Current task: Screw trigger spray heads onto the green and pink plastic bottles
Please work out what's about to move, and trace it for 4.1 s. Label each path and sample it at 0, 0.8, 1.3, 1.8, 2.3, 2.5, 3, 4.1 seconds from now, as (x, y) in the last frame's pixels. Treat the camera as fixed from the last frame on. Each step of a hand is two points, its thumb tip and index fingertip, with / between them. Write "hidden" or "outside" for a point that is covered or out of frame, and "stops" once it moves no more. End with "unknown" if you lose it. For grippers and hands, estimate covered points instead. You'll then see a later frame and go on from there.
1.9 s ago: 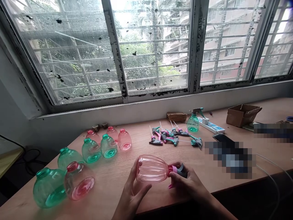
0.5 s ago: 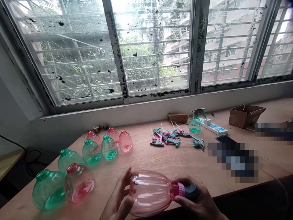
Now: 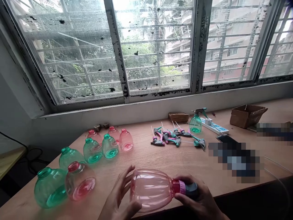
pink plastic bottle: (152, 190) (152, 187) (153, 185) (154, 184) (156, 175) (153, 177) (154, 181) (158, 183)
left hand: (136, 196)/(133, 166) (140, 203)/(135, 167) (145, 205)/(136, 166) (147, 201)/(136, 165) (147, 187)/(140, 161) (148, 187)/(138, 161) (146, 192)/(139, 164) (143, 193)/(140, 167)
right hand: (175, 195)/(174, 182) (174, 196)/(173, 184) (175, 194)/(173, 183) (179, 191)/(174, 183) (177, 176)/(174, 182) (175, 182)/(173, 182) (174, 186)/(174, 186) (180, 180)/(180, 183)

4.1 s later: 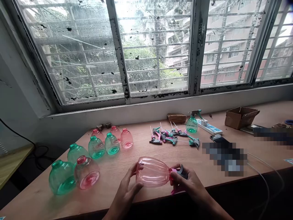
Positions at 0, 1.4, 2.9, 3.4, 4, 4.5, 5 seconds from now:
pink plastic bottle: (153, 172) (149, 174) (193, 123) (192, 127) (190, 130) stops
pink and grey trigger spray head: (179, 177) (180, 180) (199, 109) (195, 115) (193, 117) stops
pink plastic bottle: (87, 173) (87, 173) (87, 173) (87, 173) (87, 173) (123, 166) (158, 164)
left hand: (141, 181)/(139, 161) (142, 180)/(140, 162) (154, 186)/(154, 173) (154, 188)/(154, 173) (106, 159)/(88, 149) (129, 165)/(118, 149) (148, 186)/(144, 164)
right hand: (171, 171)/(172, 174) (183, 165)/(165, 172) (194, 113)/(197, 112) (193, 120)/(196, 119) (188, 155)/(187, 144) (181, 163)/(179, 154) (175, 151)/(172, 141)

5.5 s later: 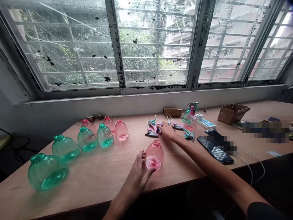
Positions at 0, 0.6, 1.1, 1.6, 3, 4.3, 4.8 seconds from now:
pink plastic bottle: (154, 156) (149, 157) (153, 162) (149, 159) (149, 161) (151, 158) (151, 158)
pink and grey trigger spray head: (164, 131) (183, 120) (207, 137) (189, 145) (174, 163) stops
left hand: (152, 168)/(146, 150) (150, 168)/(144, 150) (152, 173)/(148, 151) (149, 169)/(141, 150) (151, 172)/(135, 147) (146, 170)/(138, 151) (147, 170)/(139, 153)
right hand: (158, 131)/(158, 127) (180, 121)/(178, 117) (207, 136)/(209, 133) (188, 146)/(191, 141) (165, 166)/(165, 162) stops

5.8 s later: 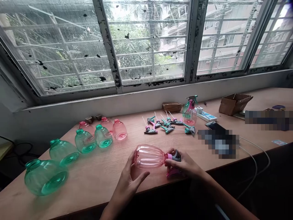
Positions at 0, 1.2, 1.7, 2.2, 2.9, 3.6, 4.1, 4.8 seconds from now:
left hand: (146, 169)/(138, 149) (148, 169)/(139, 148) (149, 170)/(138, 147) (150, 171)/(139, 148) (146, 167)/(138, 150) (143, 163)/(135, 149) (144, 163)/(136, 149) (146, 169)/(137, 148)

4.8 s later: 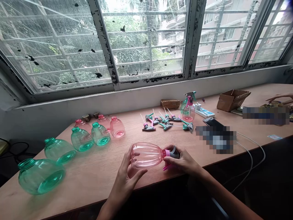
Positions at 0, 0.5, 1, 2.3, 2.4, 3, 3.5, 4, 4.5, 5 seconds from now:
pink plastic bottle: (147, 155) (147, 153) (147, 151) (149, 152) (150, 152) (148, 154) (149, 150) stops
left hand: (143, 166)/(134, 146) (142, 164)/(135, 146) (141, 163)/(136, 151) (139, 162)/(136, 149) (141, 164)/(138, 150) (142, 164)/(139, 153) (138, 160)/(137, 155) (141, 164)/(137, 152) stops
right hand: (163, 159)/(164, 154) (163, 160)/(163, 154) (163, 157)/(163, 153) (164, 154)/(165, 155) (165, 152)/(165, 153) (164, 155)/(165, 156) (165, 153)/(165, 154) stops

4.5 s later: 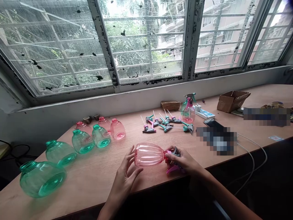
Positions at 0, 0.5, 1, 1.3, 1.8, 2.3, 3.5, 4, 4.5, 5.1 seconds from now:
pink plastic bottle: (150, 155) (150, 153) (149, 155) (150, 154) (150, 154) (150, 154) (151, 155) (149, 154) (143, 177) (142, 173)
pink and grey trigger spray head: (174, 156) (174, 156) (174, 157) (174, 156) (175, 157) (174, 157) (175, 156) (176, 159) (177, 183) (177, 175)
left hand: (142, 166)/(139, 155) (141, 167)/(139, 154) (140, 165)/(139, 152) (140, 166)/(138, 150) (140, 164)/(140, 152) (140, 165)/(140, 154) (140, 163)/(141, 156) (138, 165)/(139, 156) (125, 177)/(131, 157) (132, 176)/(129, 155)
right hand: (166, 154)/(166, 155) (166, 154)/(166, 155) (165, 156)/(166, 157) (166, 155)/(166, 156) (166, 157)/(166, 157) (166, 156)/(166, 156) (166, 156)/(166, 156) (166, 161)/(167, 158) (166, 190)/(162, 175) (165, 183)/(165, 172)

